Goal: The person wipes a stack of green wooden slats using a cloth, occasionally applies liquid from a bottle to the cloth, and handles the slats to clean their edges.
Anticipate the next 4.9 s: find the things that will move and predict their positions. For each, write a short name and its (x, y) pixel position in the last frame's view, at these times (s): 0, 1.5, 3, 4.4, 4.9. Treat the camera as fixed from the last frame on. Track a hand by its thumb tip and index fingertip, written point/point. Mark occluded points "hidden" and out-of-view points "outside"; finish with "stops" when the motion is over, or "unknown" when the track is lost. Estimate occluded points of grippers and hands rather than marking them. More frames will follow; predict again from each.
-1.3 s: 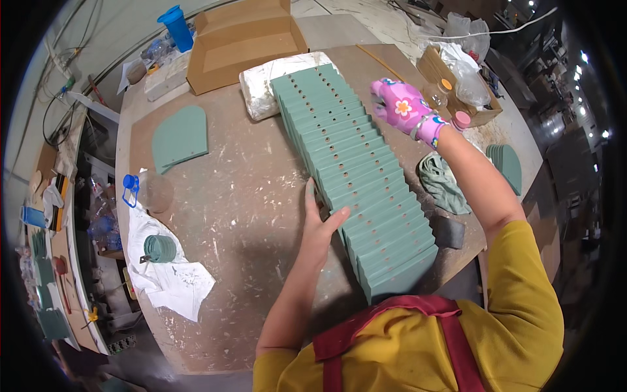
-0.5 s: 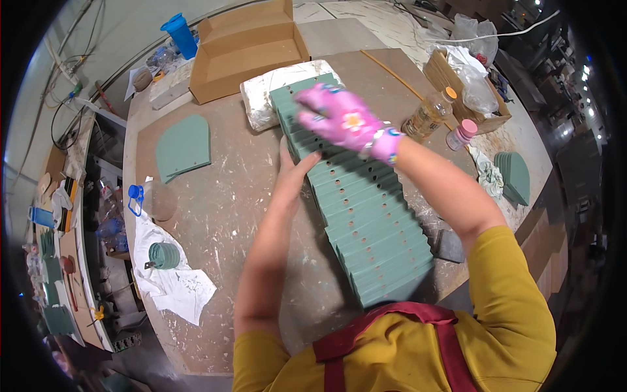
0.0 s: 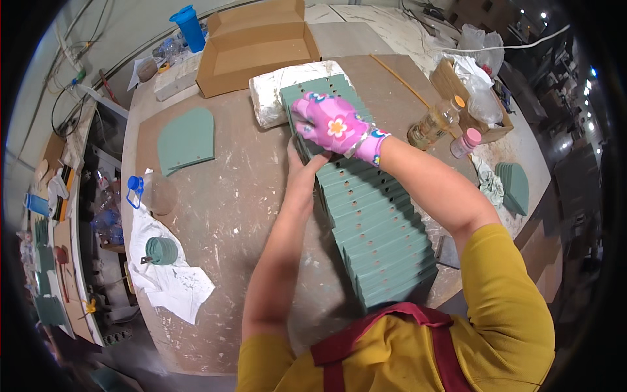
small gray-green sanding sponge: (299, 119) (390, 92) hidden (278, 85) (287, 80)
left hand: (330, 150)/(302, 129) (323, 149)/(292, 137) (309, 122)/(291, 117) stops
right hand: (299, 123)/(302, 112) (386, 93)/(389, 87) (346, 74)/(353, 71) (272, 87)/(278, 77) (288, 84)/(292, 76)

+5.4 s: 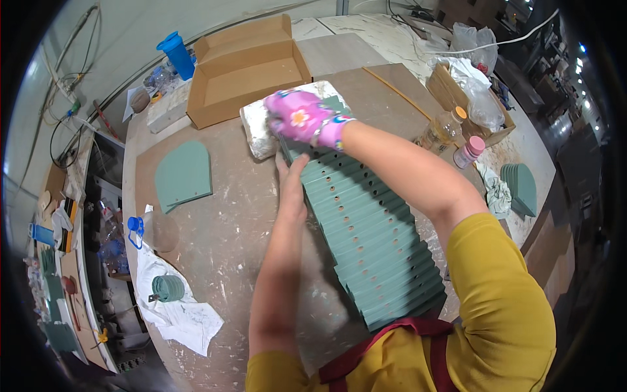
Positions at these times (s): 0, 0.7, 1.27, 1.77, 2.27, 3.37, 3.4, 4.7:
small gray-green sanding sponge: (273, 116) (384, 104) (385, 123) (354, 128) (391, 120) (378, 122) (379, 121) (445, 211)
left hand: (303, 151)/(289, 141) (302, 150)/(285, 141) (303, 152)/(288, 142) (297, 152)/(290, 142) (302, 150)/(289, 141) (303, 151)/(285, 141) (303, 151)/(286, 141) (316, 324)/(303, 300)
right hand: (275, 118)/(285, 112) (378, 107)/(381, 101) (377, 125)/(379, 116) (361, 127)/(359, 115) (386, 122)/(385, 114) (377, 128)/(367, 111) (383, 127)/(374, 111) (458, 197)/(447, 192)

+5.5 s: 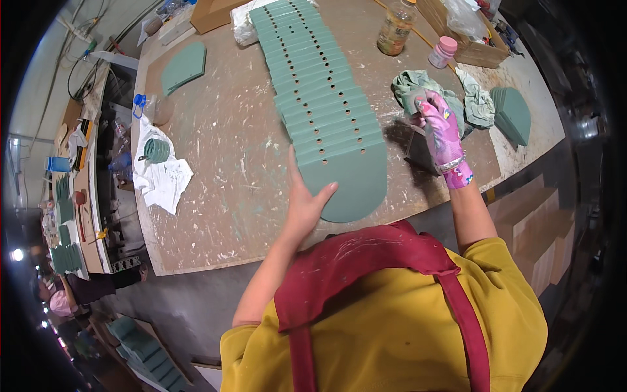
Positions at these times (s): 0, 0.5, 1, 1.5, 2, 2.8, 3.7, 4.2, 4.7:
small gray-green sanding sponge: (417, 116) (368, 102) (371, 134) (385, 126) (264, 161) hidden (165, 173) stops
large pale green cloth: (421, 95) (421, 95) (421, 95) (421, 95) (421, 95) (421, 95) (399, 69) (399, 94) (298, 161)
left hand: (333, 183)/(294, 144) (332, 179)/(294, 142) (339, 182)/(298, 144) (335, 181)/(298, 140) (264, 177)/(260, 164) (178, 153)/(166, 150) (333, 177)/(293, 149) (336, 172)/(298, 144) (339, 173)/(304, 148)
right hand: (423, 97)/(415, 90) (358, 112)/(365, 92) (368, 135)/(377, 123) (384, 138)/(392, 120) (267, 177)/(268, 150) (449, 104)/(449, 89) (399, 70)/(390, 54) (415, 95)/(407, 78) (295, 144)/(277, 123)

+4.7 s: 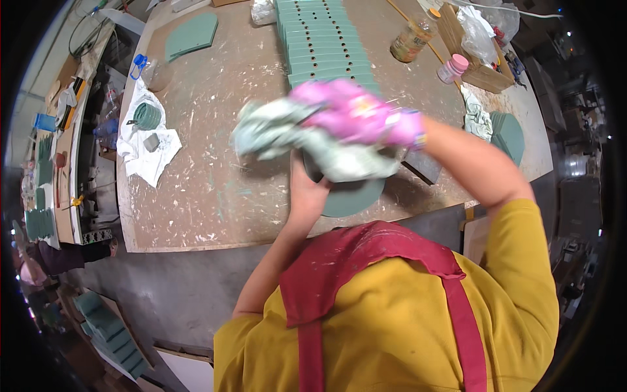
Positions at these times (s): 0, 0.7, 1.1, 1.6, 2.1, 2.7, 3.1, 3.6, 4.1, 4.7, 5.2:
large pale green cloth: (309, 144) (362, 91) (312, 124) (306, 119) (444, 131) (306, 86) (331, 103) (423, 99) (393, 72) (292, 72) (344, 71)
left hand: (339, 166)/(306, 135) (343, 164)/(305, 122) (339, 163)/(312, 126) (334, 163)/(310, 130) (342, 161)/(304, 121) (341, 167)/(303, 128) (339, 167)/(300, 129) (307, 118)/(276, 95) (320, 107)/(296, 80) (321, 110)/(320, 94) (328, 110)/(295, 76)
right hand: (307, 126)/(289, 102) (371, 90)/(358, 75) (297, 122)/(287, 108) (327, 124)/(315, 110) (449, 101)/(440, 83) (324, 116)/(310, 98) (277, 108)/(279, 96) (436, 74)/(428, 62) (400, 76)/(394, 63) (308, 93)/(303, 85) (368, 92)/(351, 65)

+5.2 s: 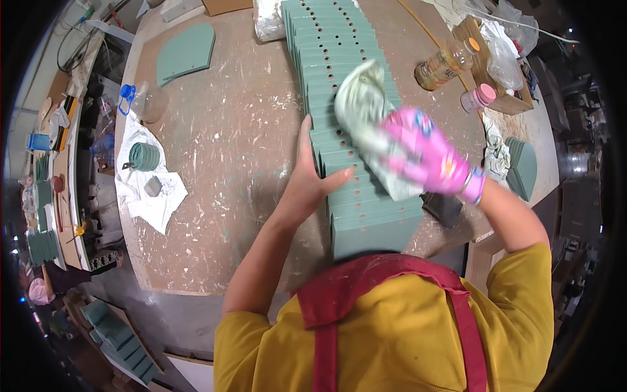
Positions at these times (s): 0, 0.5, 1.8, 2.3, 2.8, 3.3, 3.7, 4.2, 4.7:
large pale green cloth: (370, 127) (371, 123) (329, 62) (346, 55) (383, 66) (367, 68) (396, 76) (329, 39) (338, 24)
left hand: (350, 170)/(309, 119) (341, 174)/(330, 140) (328, 104)/(309, 82) (334, 103)/(307, 76) (332, 89)/(294, 61) unknown
right hand: (396, 151)/(379, 121) (275, 158)/(267, 142) (320, 67)/(308, 59) (342, 66)/(328, 49) (386, 52)/(377, 30) (371, 79)/(365, 63) (399, 78)/(395, 68) (339, 53)/(335, 37) (281, 47)/(286, 41)

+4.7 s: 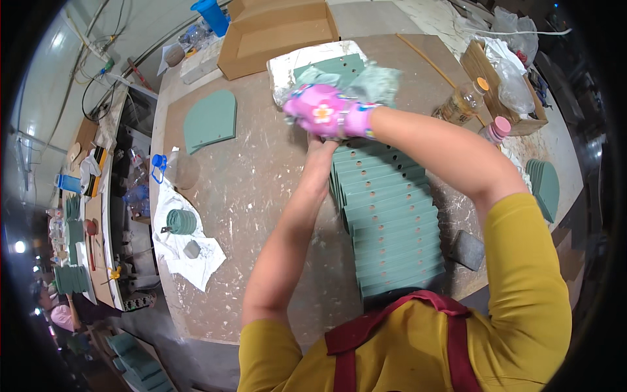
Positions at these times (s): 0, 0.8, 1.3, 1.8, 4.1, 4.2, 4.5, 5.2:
large pale green cloth: (348, 88) (393, 79) (427, 105) (349, 89) (313, 84) (359, 74) (303, 72) (389, 69)
left hand: (339, 132)/(320, 118) (330, 111)/(298, 108) (334, 111)/(305, 103) (336, 111)/(314, 96) (328, 109)/(315, 96) (324, 108)/(303, 91) stops
right hand: (298, 119)/(301, 112) (393, 44)/(388, 40) (417, 89)/(406, 78) (362, 90)/(354, 80) (324, 89)/(312, 84) (361, 82)/(353, 80) (308, 70)/(297, 59) (378, 68)/(372, 61)

